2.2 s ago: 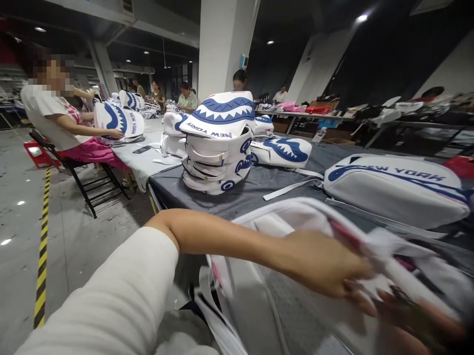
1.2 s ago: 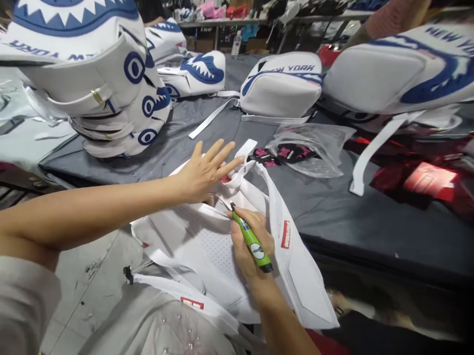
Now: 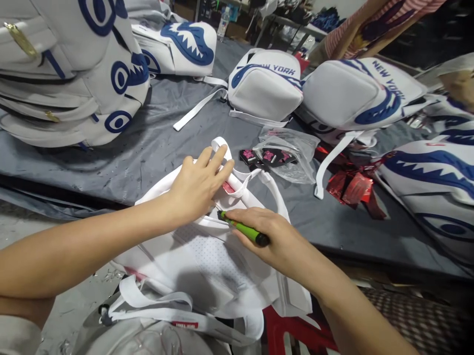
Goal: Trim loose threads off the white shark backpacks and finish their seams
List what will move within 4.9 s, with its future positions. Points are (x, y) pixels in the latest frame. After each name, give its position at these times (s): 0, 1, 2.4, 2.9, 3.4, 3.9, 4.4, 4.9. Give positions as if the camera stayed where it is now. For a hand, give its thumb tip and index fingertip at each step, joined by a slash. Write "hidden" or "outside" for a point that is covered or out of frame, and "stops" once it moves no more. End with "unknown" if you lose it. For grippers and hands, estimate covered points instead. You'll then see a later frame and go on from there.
green lighter with black end: (244, 230) (240, 230) (200, 233) (188, 225) (178, 221) (175, 220) (180, 219) (328, 212)
white shark backpack: (215, 256) (210, 258) (214, 266) (207, 259) (203, 255) (197, 258) (198, 259) (198, 252)
left hand: (215, 197)/(232, 162) (214, 197)/(231, 163) (157, 203)/(169, 155) (159, 196)/(172, 152) (159, 195)/(171, 152) (158, 196)/(172, 156) (158, 195)/(172, 156) (165, 193)/(174, 158)
right hand: (237, 229)/(224, 219) (229, 226)/(218, 221) (191, 232)/(185, 221) (179, 223)/(173, 211) (173, 219)/(170, 209) (169, 219)/(167, 210) (168, 218)/(166, 210) (286, 189)/(272, 181)

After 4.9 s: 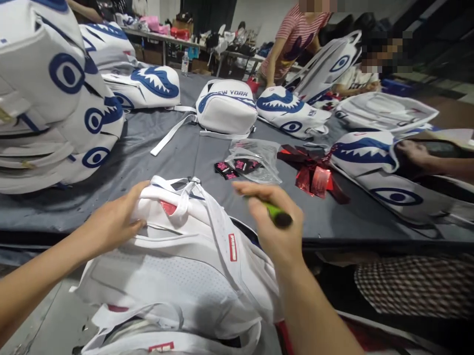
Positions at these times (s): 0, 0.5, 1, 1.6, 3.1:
green lighter with black end: (273, 211) hidden hidden (249, 251) (182, 250)
white shark backpack: (181, 271) (189, 256) (185, 270) outside (156, 316)
black and pink card tag: hidden hidden hidden (186, 268) (160, 244)
left hand: (144, 219)/(149, 185) (144, 216)/(149, 185) (141, 220)/(149, 184) (181, 246)/(178, 230) (129, 263)/(109, 226)
right hand: (241, 198)/(229, 193) (222, 179)/(221, 179) unknown

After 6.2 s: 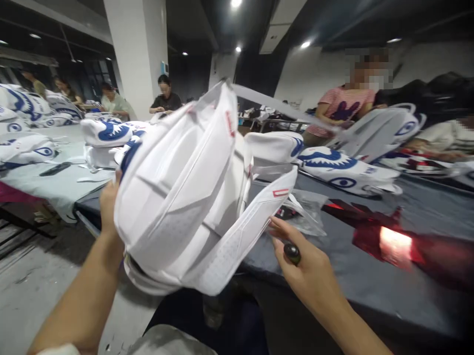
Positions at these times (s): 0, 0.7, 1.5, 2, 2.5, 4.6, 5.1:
green lighter with black end: (291, 252) (285, 284) (244, 271) (241, 273) (239, 274) (277, 258) (290, 252)
white shark backpack: (189, 192) (199, 245) (193, 232) (196, 229) (197, 229) (198, 233) (198, 257)
left hand: (132, 175)/(134, 191) (217, 258)/(227, 247) (226, 209)/(221, 205) (221, 207)/(221, 205) stops
right hand: (275, 243)/(268, 221) (271, 277)/(264, 270) (243, 272)/(252, 253) (241, 275)/(251, 253) (238, 275)/(250, 252) (276, 251)/(276, 234) unknown

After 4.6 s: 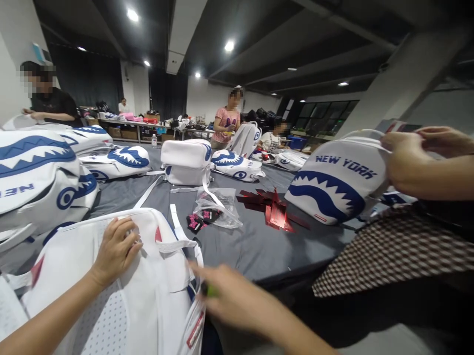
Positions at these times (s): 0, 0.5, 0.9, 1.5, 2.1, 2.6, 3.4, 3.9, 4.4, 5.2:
green lighter with black end: (210, 290) (218, 314) outside outside (181, 319) (166, 310) (179, 253) (178, 252) (178, 248) (171, 280)
white shark backpack: (115, 291) (115, 341) outside outside outside outside (140, 354) (144, 341) (155, 337) (139, 325)

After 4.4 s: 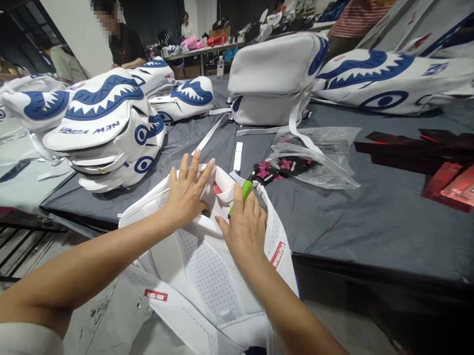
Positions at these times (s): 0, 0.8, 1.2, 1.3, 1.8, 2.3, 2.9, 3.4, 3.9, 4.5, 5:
green lighter with black end: (241, 196) (230, 225) (233, 228) (228, 227) (224, 229) (223, 224) (225, 229) (178, 278) (166, 273) (197, 230) (200, 228)
white shark backpack: (211, 261) (189, 242) (188, 242) (187, 244) (188, 246) (192, 250) (193, 255) (163, 325) (145, 327) (160, 297) (170, 267)
left hand: (204, 202)/(212, 162) (205, 197)/(213, 162) (203, 197)/(214, 162) (203, 196)/(214, 162) (204, 197)/(214, 162) (205, 200)/(215, 163) (203, 198)/(216, 163) (156, 232)/(163, 179) (144, 246)/(151, 179) (140, 222)/(151, 181) (147, 215)/(146, 179)
right hand: (220, 214)/(236, 185) (217, 225)/(213, 219) (217, 226)/(213, 223) (217, 225)/(213, 223) (218, 230)/(211, 221) (216, 226)/(211, 218) (216, 228)/(213, 225) (177, 274)/(172, 263) (166, 283)/(157, 273) (159, 222)/(164, 217) (164, 218)/(169, 215)

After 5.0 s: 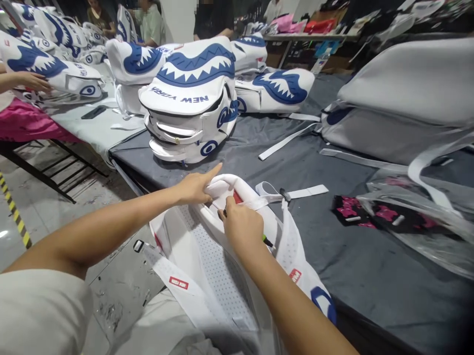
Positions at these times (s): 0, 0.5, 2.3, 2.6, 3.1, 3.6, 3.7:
green lighter with black end: (264, 240) (256, 209) (258, 236) outside outside (429, 343) outside
white shark backpack: (233, 266) (220, 250) (216, 251) (250, 272) (265, 259) outside outside
black and pink card tag: hidden hidden hidden hidden (360, 215) (273, 277) (258, 249)
left hand: (209, 200)/(219, 165) (210, 198)/(217, 165) (212, 194)/(217, 174) (235, 208)/(241, 185) (236, 204)/(245, 187) (316, 241)/(290, 237) (279, 242)/(272, 239)
right hand: (224, 211)/(228, 209) (251, 197)/(258, 202) (264, 237)/(255, 229) outside (368, 226)/(346, 228) unknown

